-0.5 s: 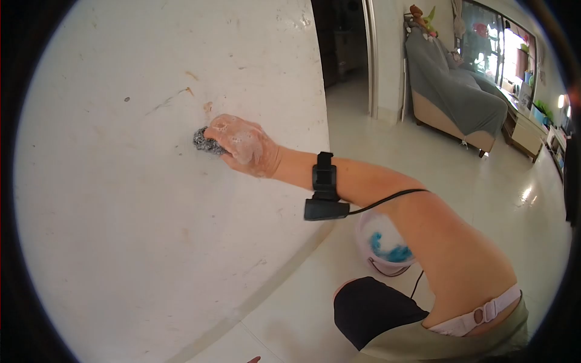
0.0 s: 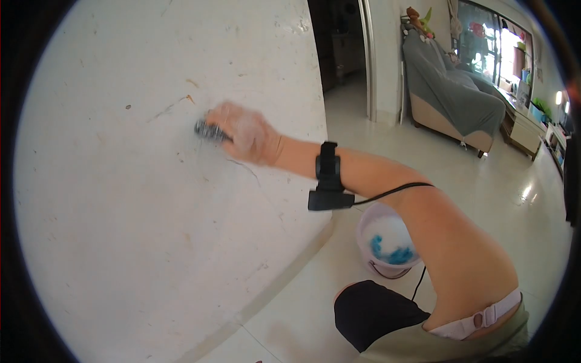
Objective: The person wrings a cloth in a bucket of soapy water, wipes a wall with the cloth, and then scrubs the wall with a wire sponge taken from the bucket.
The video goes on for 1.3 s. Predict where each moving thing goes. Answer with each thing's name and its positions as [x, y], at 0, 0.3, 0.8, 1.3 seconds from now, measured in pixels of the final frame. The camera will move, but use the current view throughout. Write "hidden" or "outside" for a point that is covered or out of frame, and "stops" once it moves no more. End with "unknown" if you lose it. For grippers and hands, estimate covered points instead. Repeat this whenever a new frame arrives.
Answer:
steel wire sponge: [211, 130] [213, 121] [218, 106] [190, 96]

